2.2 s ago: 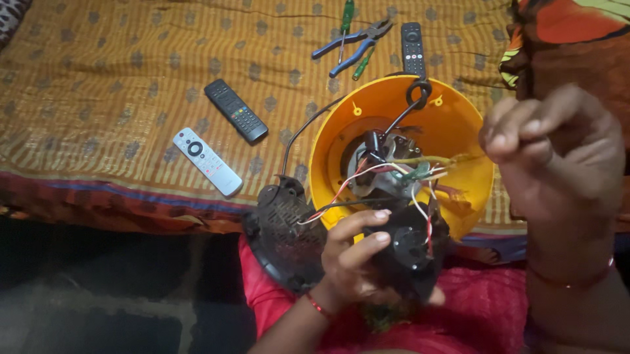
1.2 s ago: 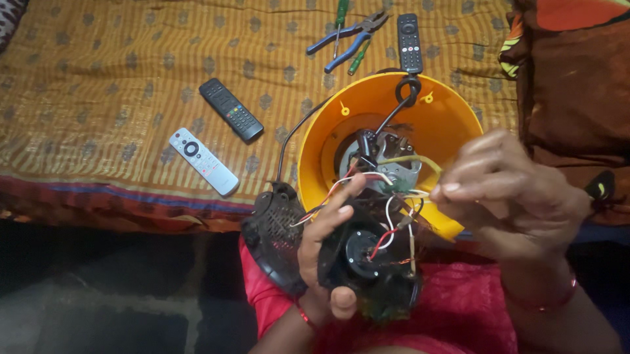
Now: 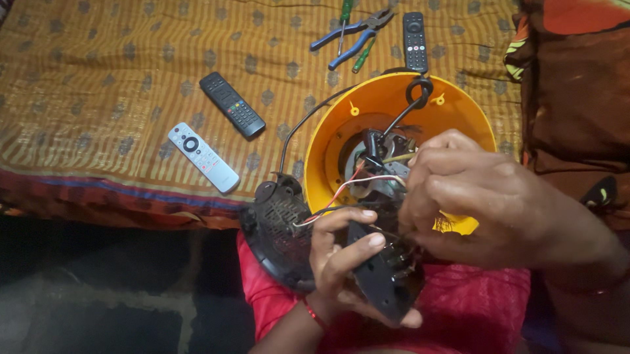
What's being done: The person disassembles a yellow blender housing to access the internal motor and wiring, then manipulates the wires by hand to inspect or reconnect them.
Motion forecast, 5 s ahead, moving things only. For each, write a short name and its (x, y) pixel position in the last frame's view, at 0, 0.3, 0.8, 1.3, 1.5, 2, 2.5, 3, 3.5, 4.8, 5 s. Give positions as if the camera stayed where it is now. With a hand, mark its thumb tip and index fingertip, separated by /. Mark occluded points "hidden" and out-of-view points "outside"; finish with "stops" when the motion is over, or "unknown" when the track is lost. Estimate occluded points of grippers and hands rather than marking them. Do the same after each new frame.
black switch panel: (384, 270) (385, 270) (386, 271) (386, 267) (387, 266) (385, 261) (382, 257) (388, 252) stops
bundle of coloured wires: (389, 185) (387, 183) (388, 183) (386, 182) (387, 182) (383, 182) (377, 182) (422, 193) (423, 195) (417, 195) (416, 195)
left hand: (425, 323)/(373, 240) (427, 323)/(375, 239) (426, 322)/(374, 237) (425, 317)/(373, 231) (425, 315)/(371, 231) (423, 313)/(372, 224) (424, 304)/(374, 222) (401, 293)/(363, 209) (393, 295)/(358, 205) (386, 297)/(360, 204) (379, 295)/(360, 202)
right hand: (407, 240)/(436, 229) (404, 242)/(423, 230) (403, 236)/(424, 228) (400, 242)/(420, 227) (399, 243)/(422, 227) (400, 241)/(422, 228) (399, 242)/(420, 229) (473, 211)/(475, 191) (458, 216)/(462, 203) (445, 217)/(445, 210) (443, 213)/(443, 195)

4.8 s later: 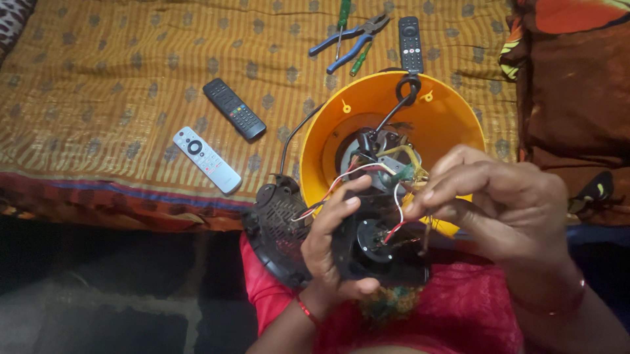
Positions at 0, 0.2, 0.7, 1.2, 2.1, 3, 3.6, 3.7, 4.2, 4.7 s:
black switch panel: (380, 244) (377, 246) (372, 244) (376, 246) (388, 251) (382, 244) (376, 246) (375, 246) (379, 251) (373, 255)
bundle of coloured wires: (404, 189) (403, 189) (405, 189) (405, 191) (404, 193) (405, 188) (404, 196) (405, 196) (407, 200) (395, 199)
left hand: (377, 288)/(352, 200) (369, 286)/(351, 198) (352, 283)/(347, 195) (367, 284)/(350, 198) (384, 288)/(362, 203) (378, 271)/(360, 190) (352, 272)/(354, 193) (352, 273)/(354, 194) (359, 279)/(359, 196) (353, 281)/(359, 204)
right hand: (431, 210)/(430, 202) (429, 205)/(428, 188) (440, 195)/(448, 190) (421, 238)/(423, 215) (421, 251)/(414, 242) (415, 244)/(423, 236) (414, 259)/(420, 234) (407, 255)/(415, 235) (420, 261)/(434, 239) (410, 269)/(415, 254)

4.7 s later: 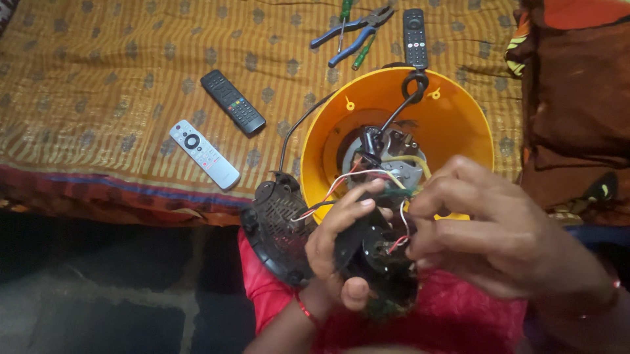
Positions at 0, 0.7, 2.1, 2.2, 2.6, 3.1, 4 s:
black switch panel: (378, 254) (380, 264) (371, 232) (371, 232) (372, 237) (373, 237) (378, 239)
left hand: (357, 279)/(364, 201) (339, 255)/(376, 206) (416, 288)/(342, 194) (415, 290)/(342, 193) (417, 280)/(352, 195) (416, 270)/(353, 196) (417, 290)/(360, 207)
right hand: (416, 268)/(422, 253) (442, 284)/(418, 254) (411, 239)/(414, 219) (406, 238)/(412, 217) (412, 248)/(412, 227) (406, 243)/(414, 218) (406, 255)/(416, 231)

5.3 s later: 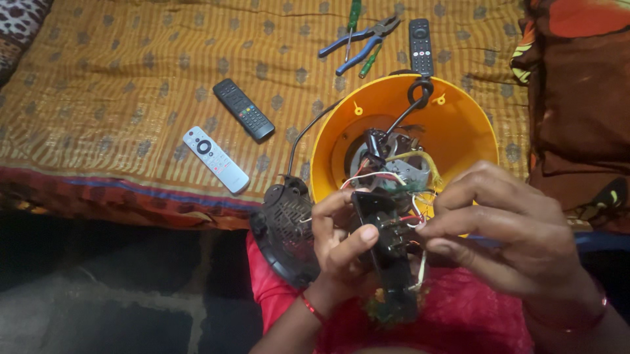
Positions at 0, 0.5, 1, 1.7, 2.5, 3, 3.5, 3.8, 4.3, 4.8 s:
black switch panel: (388, 250) (394, 251) (393, 246) (394, 245) (395, 243) (393, 240) (400, 239) (400, 238) (394, 238) (400, 236)
left hand: (414, 256)/(369, 231) (417, 263)/(374, 232) (411, 245)/(382, 222) (423, 259)/(386, 224) (417, 248)/(393, 223) (416, 244)/(385, 215) (414, 238)/(397, 211) (411, 236)/(402, 214) (424, 254)/(384, 214) (423, 247)/(403, 218)
right hand: (427, 251)/(428, 227) (422, 249)/(431, 236) (419, 244)/(434, 237) (420, 243)/(431, 229) (414, 237)/(432, 229) (415, 235)/(427, 224) (421, 234)/(433, 229) (425, 236)/(438, 234) (439, 210)/(435, 201) (423, 216)/(428, 201)

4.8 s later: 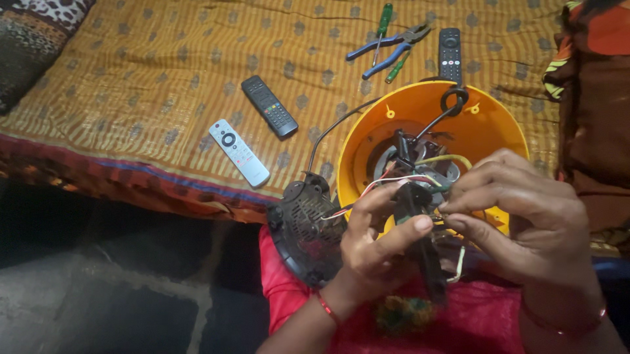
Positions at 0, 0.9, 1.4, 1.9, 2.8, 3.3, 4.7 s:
left hand: (443, 253)/(427, 221) (450, 258)/(431, 220) (446, 253)/(432, 221) (441, 247)/(440, 222) (439, 253)/(430, 222) (440, 242)/(422, 213) (433, 240)/(421, 212)
right hand: (447, 221)/(453, 206) (451, 227)/(453, 214) (454, 220)/(454, 212) (453, 225)/(456, 216) (447, 225)/(449, 218) (455, 212)/(449, 213) (449, 212)/(451, 202)

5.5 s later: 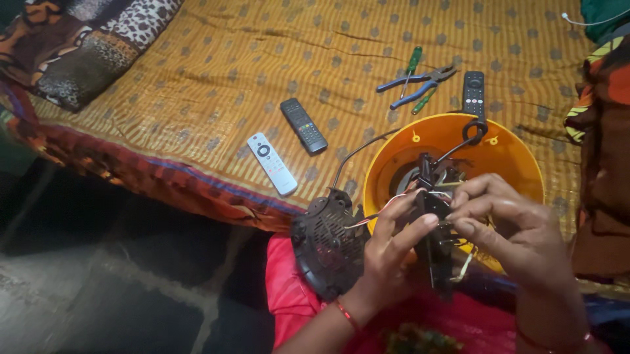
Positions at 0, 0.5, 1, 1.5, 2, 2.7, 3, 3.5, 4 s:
black switch panel: (435, 240) (398, 238) (400, 239) (400, 238) (392, 233) (407, 240) (418, 238) (429, 243) (424, 241)
bundle of coloured wires: (446, 199) (447, 208) (447, 208) (447, 208) (440, 206) (450, 212) (456, 210) stops
left hand: (449, 253)/(432, 217) (365, 214)/(390, 179) (422, 247)/(372, 204) (427, 249)/(380, 216) (363, 209)/(386, 179) (435, 246)/(387, 219) (446, 253)/(408, 222) (460, 329)/(408, 225) (455, 325)/(406, 227)
right hand: (462, 228)/(456, 220) (496, 217)/(490, 199) (493, 212)/(484, 194) (476, 194)/(468, 175) (464, 197)/(459, 184) (444, 260)/(453, 243) (447, 250)/(459, 237) (453, 243)/(465, 240) (456, 255)/(461, 234)

